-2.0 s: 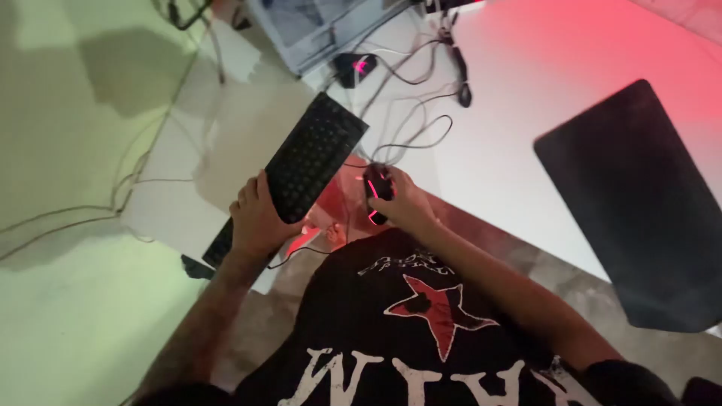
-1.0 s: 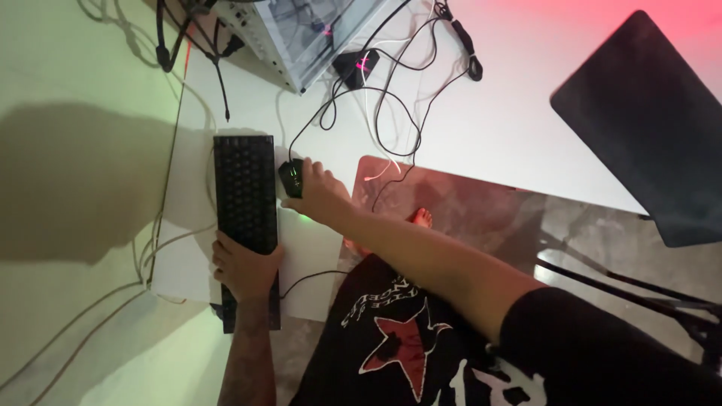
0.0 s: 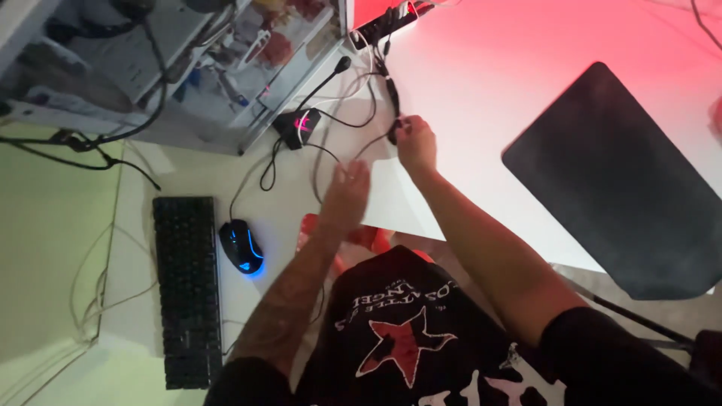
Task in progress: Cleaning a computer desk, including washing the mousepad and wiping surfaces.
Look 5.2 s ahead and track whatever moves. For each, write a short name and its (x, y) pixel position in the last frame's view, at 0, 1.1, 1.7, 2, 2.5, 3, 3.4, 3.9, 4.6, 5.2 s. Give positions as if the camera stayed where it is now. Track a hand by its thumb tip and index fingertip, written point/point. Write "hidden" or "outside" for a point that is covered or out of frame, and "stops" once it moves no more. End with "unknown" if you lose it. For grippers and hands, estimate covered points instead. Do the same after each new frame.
large black mousepad: (618, 186) (618, 186) (616, 195) (609, 190) (616, 200) (555, 162) (491, 184) (496, 186) (508, 185) (482, 178)
bundled black cable: (394, 113) (358, 113) stops
left hand: (362, 191)/(365, 167) (370, 171)/(370, 145) (499, 183)/(490, 162) (547, 169)/(532, 150) (521, 139)/(509, 140) (413, 132)/(415, 120) (372, 205)/(359, 212) (444, 179)/(428, 145) (397, 146)/(379, 143) (380, 109)/(374, 109)
right hand: (401, 129)/(407, 123) (442, 185)/(449, 166) (627, 267)/(653, 275) (675, 278)/(680, 283) outside outside (611, 237)/(614, 236) (530, 205)/(563, 177) (612, 188)/(650, 176) (625, 153)/(631, 159)

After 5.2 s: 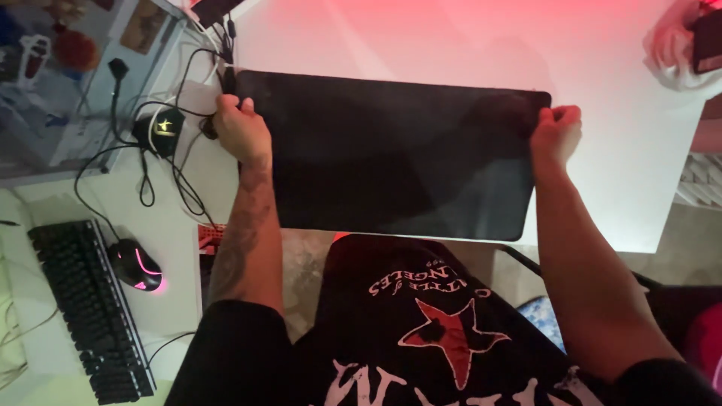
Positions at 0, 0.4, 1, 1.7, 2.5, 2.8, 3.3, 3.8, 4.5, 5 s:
bundled black cable: (220, 99) (220, 99) (220, 99) (220, 99) (211, 86) (218, 70) (211, 60) (204, 49) (189, 83) (187, 76)
black and white USB hub: (217, 9) (217, 9) (217, 9) (217, 9) (217, 9) outside outside outside stops
left hand: (245, 99)/(236, 101) (242, 98)/(227, 102) (247, 179)/(234, 176) (245, 179)/(227, 163) (246, 123)/(203, 100) (247, 108)/(203, 81) (222, 57)/(198, 25) (220, 80)/(195, 50) (149, 207)/(141, 196) (163, 160)/(132, 149)
right hand: (546, 109)/(553, 114) (539, 109)/(546, 117) (526, 190)/(529, 193) (525, 187)/(536, 188) (252, 96)/(246, 70) (240, 32)/outside (237, 19)/outside (230, 50)/(222, 6) (209, 146)/(191, 122) (199, 143)/(178, 104)

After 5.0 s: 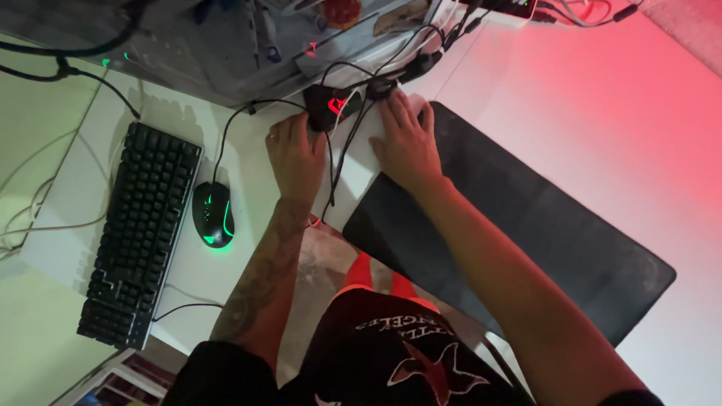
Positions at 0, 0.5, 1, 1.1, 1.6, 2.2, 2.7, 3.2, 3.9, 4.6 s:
large black mousepad: (505, 235) (505, 235) (505, 235) (505, 235) (506, 243) (522, 236) (527, 235) (526, 240) (523, 250) (519, 248)
bundled black cable: (400, 77) (412, 94) stops
left hand: (324, 137)/(307, 112) (336, 212)/(324, 207) (400, 249)/(398, 224) (419, 228)/(408, 196) (436, 142)/(420, 136) (446, 105)/(434, 105) (465, 106)/(455, 102) (396, 190)/(391, 186) (467, 268)/(452, 224) (392, 274)/(395, 266)
right hand: (372, 144)/(383, 99) (402, 203)/(438, 168) (410, 212)/(442, 178) (451, 220)/(477, 192) (660, 273)/(676, 274) (700, 262)/(707, 264) (700, 266)/(705, 271) (616, 346)/(621, 348) (552, 342)/(600, 333) (573, 394)/(579, 377)

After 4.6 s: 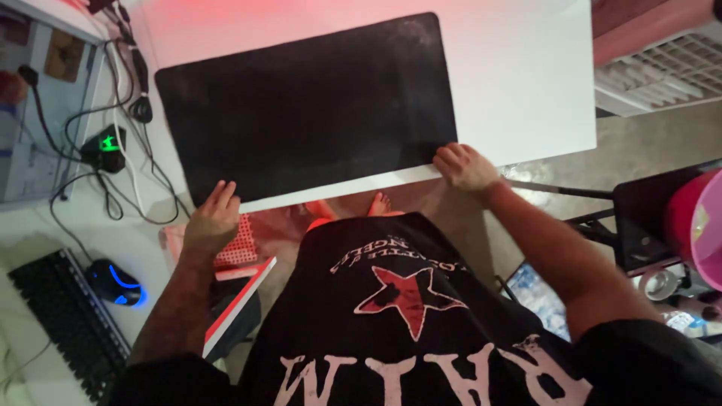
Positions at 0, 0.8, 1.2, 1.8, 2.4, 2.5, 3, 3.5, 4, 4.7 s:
black keyboard: (71, 325) (71, 325) (71, 325) (71, 325) (71, 325) (71, 325) (86, 339) (87, 348) (58, 371) (62, 373)
large black mousepad: (310, 113) (314, 116) (312, 96) stops
left hand: (233, 209)/(232, 203) (219, 208)/(217, 201) (304, 152)/(294, 121) (269, 180)/(224, 164) (192, 328)/(177, 327) (146, 378)/(132, 381) outside/(149, 394) outside outside outside
right hand: (446, 174)/(437, 159) (441, 176)/(442, 169) (316, 160)/(306, 126) (404, 148)/(432, 111) (228, 258)/(214, 239) (183, 302)/(169, 285) (27, 291)/(19, 275) outside/(36, 262) outside outside

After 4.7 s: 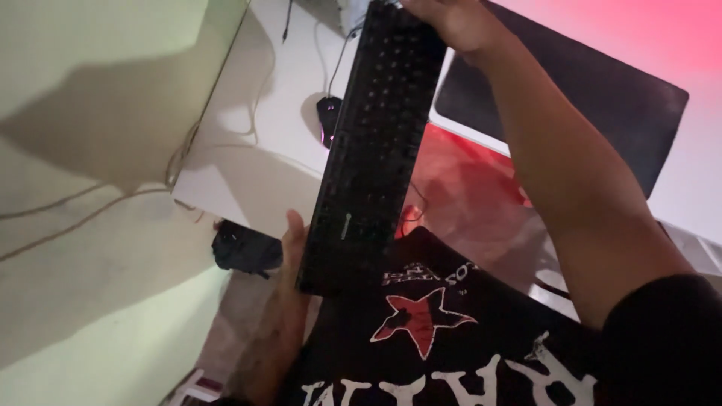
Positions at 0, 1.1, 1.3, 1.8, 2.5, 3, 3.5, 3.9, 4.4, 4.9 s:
black keyboard: (372, 147) (638, 96) (642, 80) (632, 80) (637, 87) (585, 98) (569, 90) (568, 86) (566, 81) (559, 95)
left hand: (291, 217)/(333, 229) (606, 165)/(638, 165) (583, 122)/(602, 121) (592, 51)/(600, 45) (538, 38)/(541, 44) outside (487, 25)/(497, 19) (516, 27)/(513, 22) (510, 32)/(500, 43) (502, 42)/(489, 60)
right hand: (410, 1)/(406, 10) outside/(701, 171) outside outside outside (680, 88)/(650, 94) (660, 76)/(636, 84) (661, 76)/(650, 87) (654, 84)/(660, 83) (651, 109)/(645, 117)

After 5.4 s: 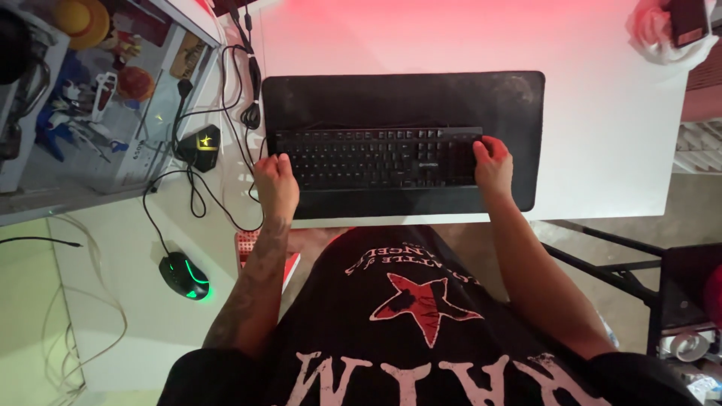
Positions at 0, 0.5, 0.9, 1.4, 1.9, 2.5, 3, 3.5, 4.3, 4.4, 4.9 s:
black wired LED mouse: (184, 276) (184, 276) (184, 276) (176, 274) (181, 282) (253, 317) (365, 314) (546, 173) (508, 171) (505, 168) (506, 175)
left hand: (284, 156)/(284, 164) (286, 158)/(283, 161) (286, 202)/(268, 193) (199, 280)/(144, 298) (181, 299)/(138, 297) (210, 366)/(197, 336) (169, 198)/(199, 197) (317, 87)/(331, 88) (403, 80)/(406, 60) (407, 88)/(409, 71) (380, 92)/(386, 91)
right hand: (479, 142)/(483, 138) (476, 143)/(483, 137) (389, 180)/(392, 155) (260, 278)/(248, 254) (194, 315)/(206, 285) (201, 352)/(214, 313) (321, 384)/(332, 321) (510, 185)/(555, 160) (500, 170)/(536, 168) (498, 168)/(536, 165) (501, 178)/(534, 174)

